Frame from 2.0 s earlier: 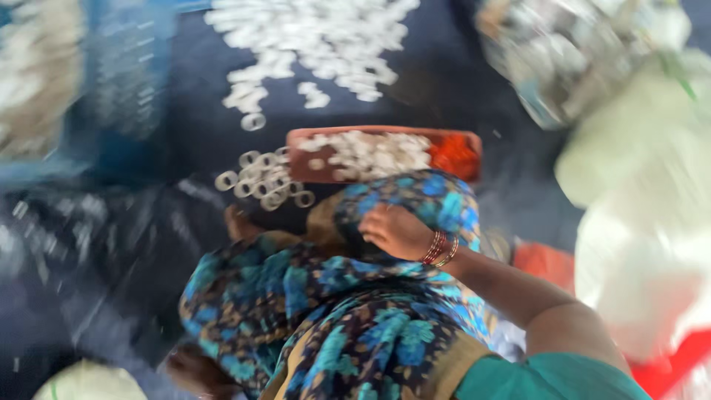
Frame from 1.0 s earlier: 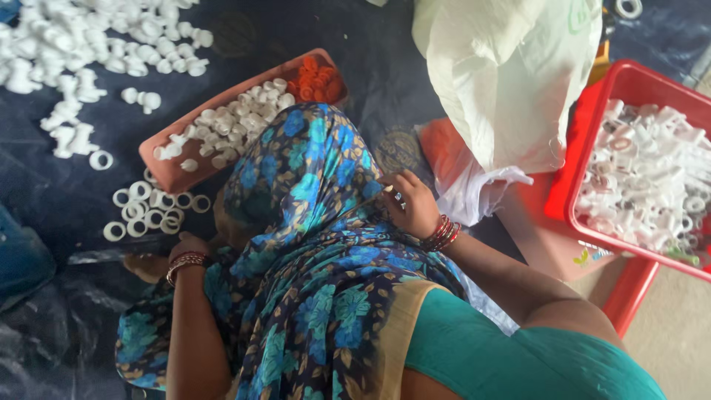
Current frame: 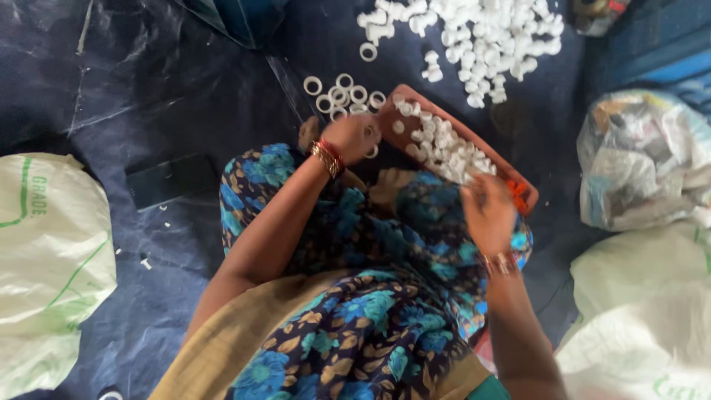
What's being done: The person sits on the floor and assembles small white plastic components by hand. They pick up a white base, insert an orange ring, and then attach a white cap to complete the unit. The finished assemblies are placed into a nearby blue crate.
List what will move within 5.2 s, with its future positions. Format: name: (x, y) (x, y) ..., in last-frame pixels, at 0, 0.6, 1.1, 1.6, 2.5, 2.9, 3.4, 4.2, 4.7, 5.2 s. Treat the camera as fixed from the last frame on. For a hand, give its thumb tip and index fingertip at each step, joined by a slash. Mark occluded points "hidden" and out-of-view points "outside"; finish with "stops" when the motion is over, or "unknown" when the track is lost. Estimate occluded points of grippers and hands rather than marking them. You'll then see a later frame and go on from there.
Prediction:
white plastic tap body: hidden hidden (371, 34) (376, 116) (371, 103) (374, 99) (388, 101) stops
white plastic tap body: hidden hidden (358, 47) (366, 61) stops
left hand: (375, 134)/(369, 133) (328, 31)/(327, 23) (331, 47)/(331, 42) (385, 83)/(389, 99) (385, 103)/(374, 97) (386, 105)/(381, 95) (400, 117)/(399, 95) stops
right hand: (462, 189)/(472, 174) (348, 46)/(355, 39) (355, 54)/(360, 37) (387, 123)/(385, 95) (506, 134)/(506, 133) (559, 158)/(557, 162) (534, 158)/(533, 152) (409, 105)/(411, 98) stops

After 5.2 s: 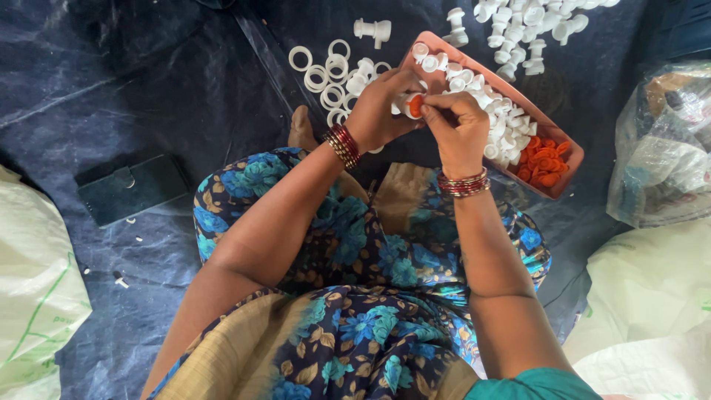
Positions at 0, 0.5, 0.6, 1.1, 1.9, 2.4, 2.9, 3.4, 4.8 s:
white plastic tap body: (408, 106) (402, 99) (400, 95) (402, 89) (401, 83) (403, 86) (405, 89) (406, 92) (401, 79)
orange rubber washer: (416, 106) (409, 98) (407, 94) (405, 88) (407, 82) (410, 84) (414, 88) hidden hidden
small white plastic insert: hidden hidden hidden hidden hidden (460, 79) (437, 76) (415, 91) hidden
left hand: (421, 123)/(419, 92) (416, 119)/(412, 87) (415, 114)/(408, 82) (415, 111)/(405, 71) (415, 104)/(408, 72) (419, 109)/(414, 76) (419, 113)/(412, 77) (418, 112)/(419, 79) (407, 82)/(407, 68)
right hand: (425, 107)/(429, 101) (502, 93)/(505, 89) (535, 98)/(540, 91) (469, 102)/(468, 90) (480, 97)/(480, 89) (461, 79)/(465, 68) (437, 84)/(443, 66) (431, 95)/(431, 82) (401, 122)/(403, 102)

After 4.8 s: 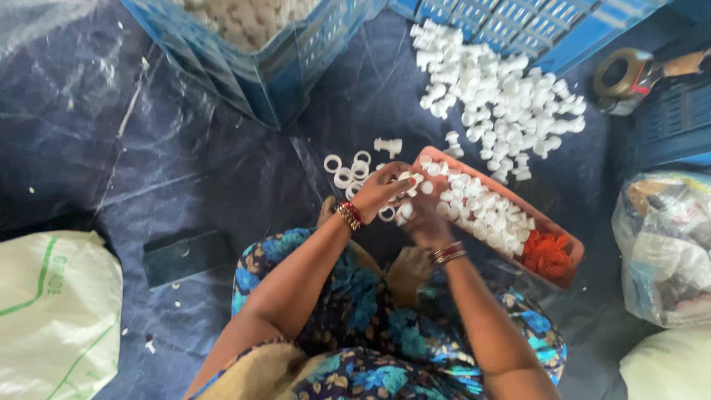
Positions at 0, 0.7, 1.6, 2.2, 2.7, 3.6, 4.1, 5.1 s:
white plastic tap body: (407, 181) (406, 194) (410, 196) (409, 197) (412, 200) (414, 211) (440, 131) hidden
white plastic screw cap: (405, 211) (417, 194) (420, 196) (420, 197) (421, 199) (418, 213) (449, 136) hidden
left hand: (411, 183)/(412, 174) (412, 197)/(411, 188) (415, 203)/(413, 190) (414, 205)/(413, 191) (416, 197)/(412, 199) (415, 216)/(419, 199) (413, 159)/(399, 144) (418, 230)/(414, 215)
right hand: (410, 216)/(412, 200) (420, 208)/(419, 180) (425, 203)/(432, 170) (426, 206)/(431, 171) (420, 204)/(424, 172) (417, 192)/(415, 197) (483, 126)/(472, 108) (454, 253)/(454, 244)

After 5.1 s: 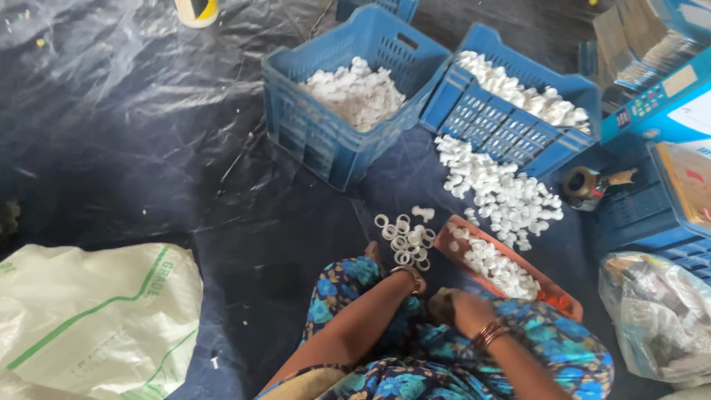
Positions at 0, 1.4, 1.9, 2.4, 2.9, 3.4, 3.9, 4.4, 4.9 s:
white plastic tap body: hidden hidden hidden hidden hidden hidden (448, 244) (428, 245) (439, 247)
white plastic tap body: hidden hidden hidden hidden hidden (422, 199) (415, 213) stops
left hand: (419, 294)/(415, 283) (445, 298)/(437, 289) (445, 279)/(440, 273) (437, 239)/(436, 236) (434, 242)/(429, 239) (438, 235)/(435, 232) (445, 257)/(447, 236) (432, 251)/(428, 245) (443, 249)/(440, 243)
right hand: (451, 307)/(450, 302) (444, 314)/(441, 303) (447, 321)/(445, 312) (462, 313)/(460, 312) (463, 186)/(478, 175) (426, 197)/(436, 180) (444, 247)/(452, 234) (562, 310)/(572, 310) (551, 327)/(549, 326)

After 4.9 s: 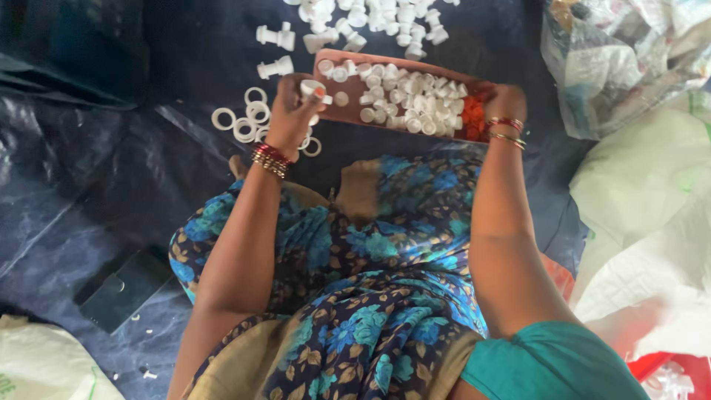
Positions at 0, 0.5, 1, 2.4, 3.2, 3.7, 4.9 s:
white plastic tap body: (314, 91) (324, 107) (316, 118) (311, 119) (304, 111) (302, 112) (289, 102)
orange rubber washer: hidden (405, 75) (322, 114) (318, 116) (309, 107) (306, 109) (286, 101)
left hand: (320, 93)/(313, 82) (335, 120)/(334, 93) (327, 134)/(326, 107) (330, 136)/(317, 106) (324, 124)/(305, 95) (320, 125)/(301, 97) (309, 109)/(297, 90)
right hand: (489, 94)/(488, 93) (414, 85)/(415, 83) (332, 122)/(334, 125) (352, 119)/(332, 114) (330, 116)/(318, 102) (327, 101)/(322, 95) (324, 109)/(323, 104)

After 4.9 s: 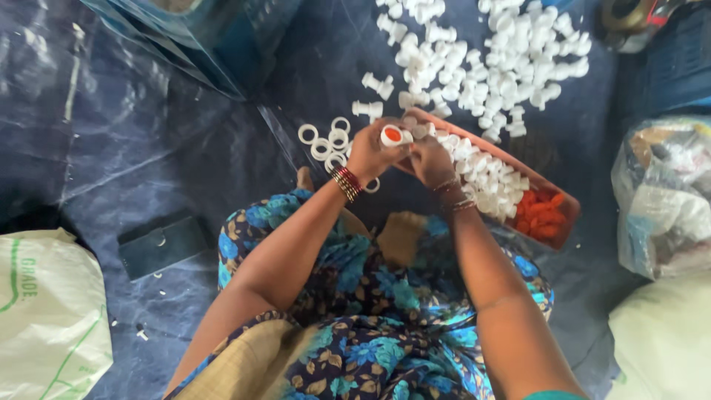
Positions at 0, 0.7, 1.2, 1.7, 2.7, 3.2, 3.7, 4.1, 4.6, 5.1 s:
white plastic tap body: (394, 137) (388, 132) (389, 132) (390, 138) (394, 146) (399, 153) (404, 153) (387, 120) (391, 126) (400, 148)
orange rubber washer: (392, 134) (388, 131) (389, 130) (390, 137) (394, 146) (399, 153) hidden hidden hidden hidden
small white plastic insert: hidden (423, 134) (418, 144) (416, 145) (418, 149) (417, 161) (408, 152) (394, 117) (396, 123) hidden
white plastic screw cap: hidden hidden hidden hidden hidden hidden hidden hidden (394, 184) (415, 148)
left hand: (409, 147)/(405, 129) (408, 142)/(401, 127) (407, 138)/(401, 130) (412, 146)/(403, 140) (411, 154)/(408, 141) (412, 166)/(410, 149) (415, 168)/(414, 134) (397, 124)/(395, 111) (398, 128)/(398, 117) (412, 158)/(409, 137)
right hand: (411, 151)/(412, 147) (423, 145)/(422, 135) (422, 152)/(422, 143) (422, 151)/(424, 143) (432, 145)/(425, 139) (428, 158)/(427, 151) (418, 154)/(419, 148) (394, 168)/(396, 157) (392, 189)/(394, 168) (431, 163)/(415, 134)

